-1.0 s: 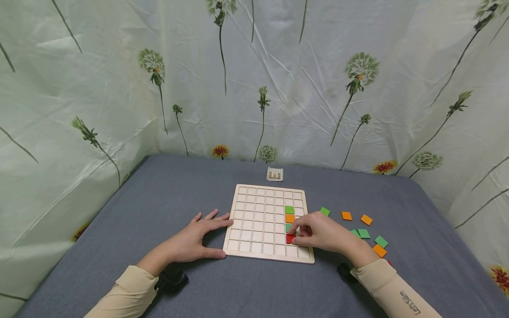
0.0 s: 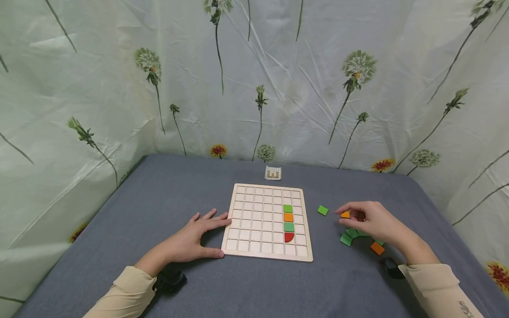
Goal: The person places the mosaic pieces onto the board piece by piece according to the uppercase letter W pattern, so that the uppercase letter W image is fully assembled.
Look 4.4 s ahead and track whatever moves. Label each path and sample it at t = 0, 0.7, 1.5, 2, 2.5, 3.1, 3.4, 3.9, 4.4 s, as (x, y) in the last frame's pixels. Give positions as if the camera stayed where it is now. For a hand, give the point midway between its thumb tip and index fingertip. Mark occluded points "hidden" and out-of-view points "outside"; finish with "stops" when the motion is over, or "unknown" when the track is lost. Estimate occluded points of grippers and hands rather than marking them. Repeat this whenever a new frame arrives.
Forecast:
green square tile: (361, 233) (361, 233) (360, 229) (360, 228) (356, 222) (330, 218) (312, 221) (292, 227) (281, 232)
right hand: (336, 221) (357, 234) (360, 234) (361, 234) (356, 228) (328, 224) (313, 227) (294, 232) (281, 239)

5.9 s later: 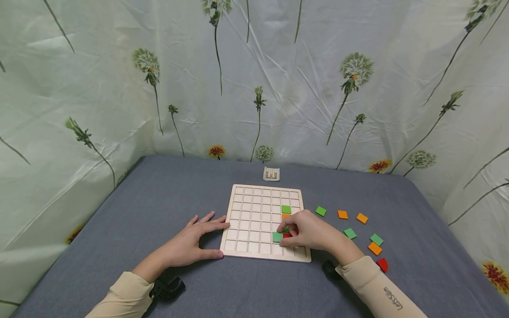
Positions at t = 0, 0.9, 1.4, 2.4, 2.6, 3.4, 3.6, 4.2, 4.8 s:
orange square tile: (343, 215) (343, 215) (343, 215) (343, 215) (343, 215) (342, 214) (343, 214) (342, 215) (324, 210)
right hand: (277, 243) (276, 243) (286, 240) (337, 217) (340, 218) (345, 218) (344, 219) (343, 219) (327, 215)

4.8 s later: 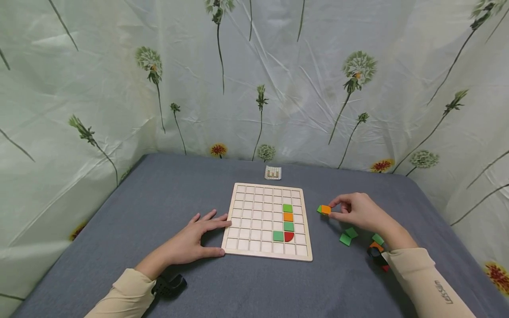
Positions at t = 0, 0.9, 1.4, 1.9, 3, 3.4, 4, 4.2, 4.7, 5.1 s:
orange square tile: (325, 209) (290, 220) (273, 227) (267, 232) stops
right hand: (328, 214) (292, 225) (275, 231) (270, 236) (269, 239) (269, 240) (270, 240) (270, 240) (270, 239) (280, 234)

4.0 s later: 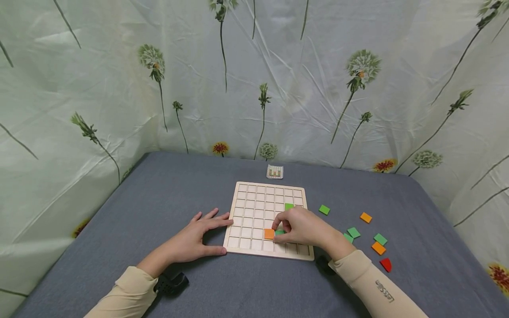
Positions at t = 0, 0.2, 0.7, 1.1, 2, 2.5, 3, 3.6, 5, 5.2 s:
green square tile: (348, 238) (348, 238) (348, 238) (348, 238) (348, 238) (348, 238) (348, 239) (345, 239) (303, 220) (298, 219)
right hand: (272, 239) (272, 239) (271, 238) (282, 234) (324, 220) (344, 239) (348, 241) (345, 242) (306, 226) (300, 225)

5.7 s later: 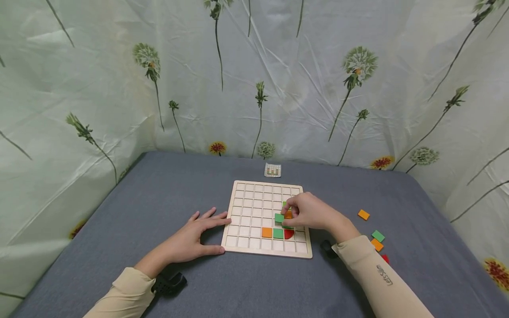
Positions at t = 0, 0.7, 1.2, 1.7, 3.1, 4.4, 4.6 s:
green square tile: (279, 218) (268, 222) stops
right hand: (281, 223) (270, 226) (268, 226) (268, 226) (291, 210) (355, 212) (359, 215)

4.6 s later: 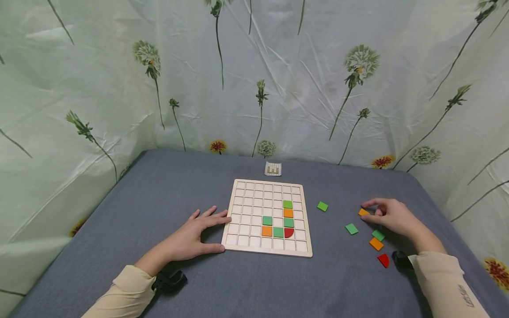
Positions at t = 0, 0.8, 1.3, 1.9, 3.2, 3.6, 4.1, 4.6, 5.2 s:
orange square tile: (363, 213) (364, 213) (364, 212) (355, 206) (310, 195) (296, 200) (281, 204) (273, 208) (268, 210)
right hand: (360, 214) (365, 218) (366, 218) (357, 210) (311, 200) (297, 204) (282, 208) (273, 212) (269, 214)

